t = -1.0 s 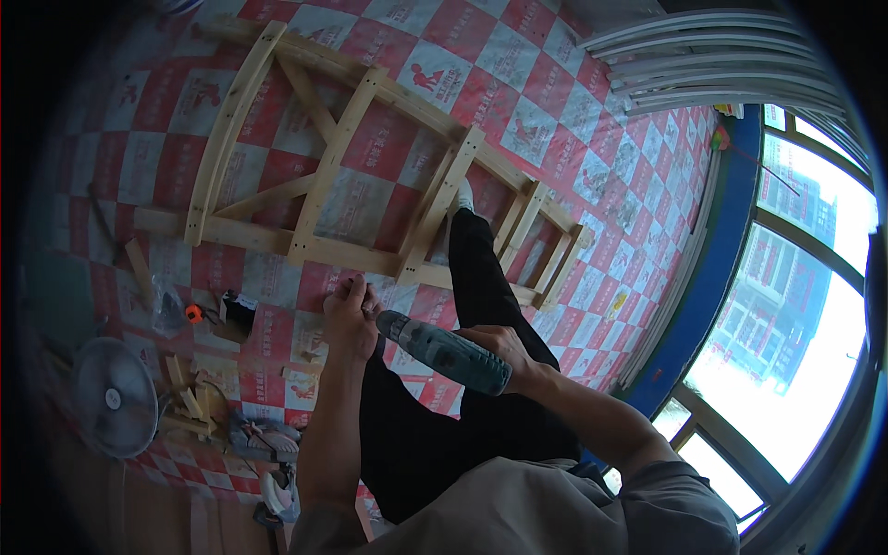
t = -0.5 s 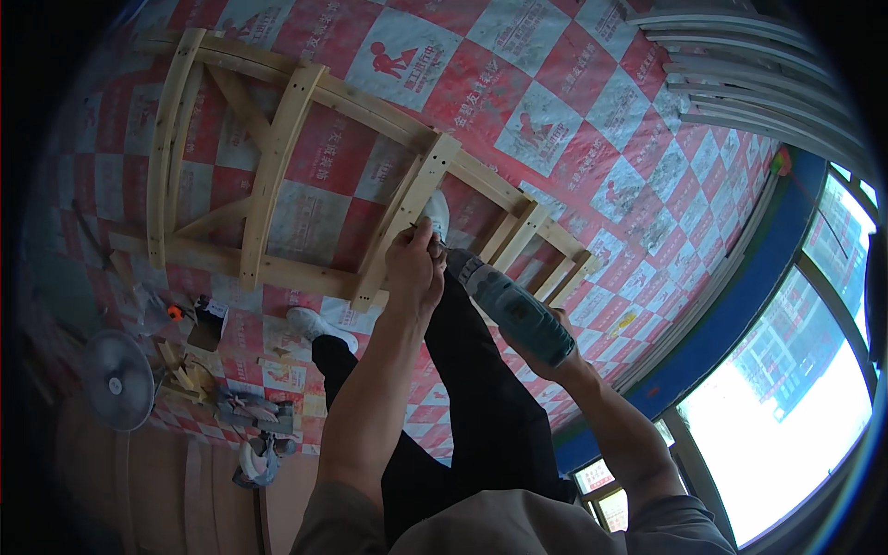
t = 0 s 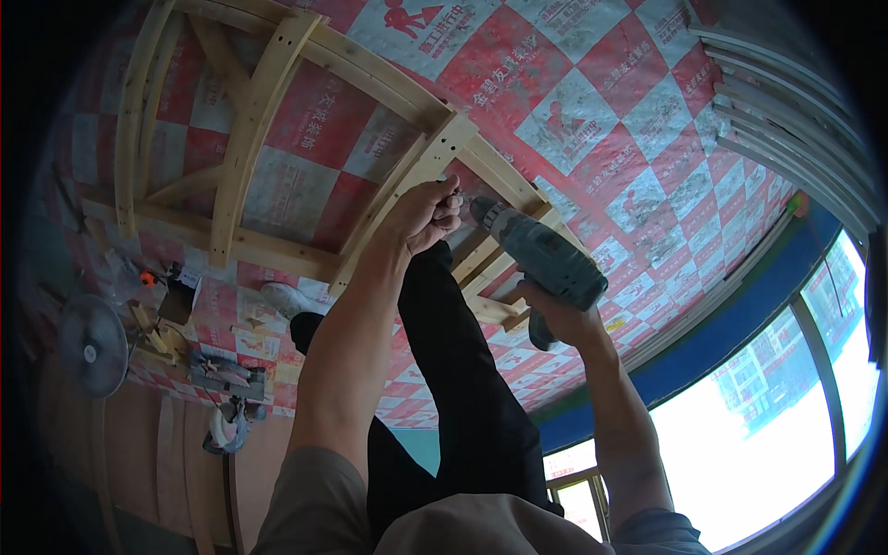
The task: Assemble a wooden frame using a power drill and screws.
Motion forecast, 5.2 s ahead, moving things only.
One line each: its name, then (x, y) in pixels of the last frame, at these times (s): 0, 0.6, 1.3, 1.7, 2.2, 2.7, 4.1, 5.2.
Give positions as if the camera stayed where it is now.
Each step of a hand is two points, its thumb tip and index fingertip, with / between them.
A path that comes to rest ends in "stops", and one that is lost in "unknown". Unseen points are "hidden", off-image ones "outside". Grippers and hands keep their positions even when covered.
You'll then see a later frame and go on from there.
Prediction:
teal cordless power drill: (544, 255) (493, 221) (478, 220) (482, 202) (477, 189) (481, 184) (266, 294) (137, 244)
orange tape measure: (147, 279) (147, 279) (147, 279) (147, 279) (147, 279) (147, 279) (147, 279) (164, 302)
small black screw: (461, 196) (455, 159) (444, 149) (448, 150) (446, 146) (448, 145) hidden hidden
left hand: (454, 175)/(451, 189) (458, 156)/(473, 163) (434, 161)/(452, 170) (518, 218)/(473, 181) (509, 199)/(470, 169) (508, 191)/(470, 168) (195, 285)/(191, 279) (162, 299)/(163, 294)
right hand: (523, 289)/(523, 269) (496, 248)/(499, 220) (481, 250)/(488, 226) (480, 243)/(492, 199) (482, 223)/(493, 197) (490, 221)/(499, 201) (277, 315)/(270, 300) (141, 240)/(130, 233)

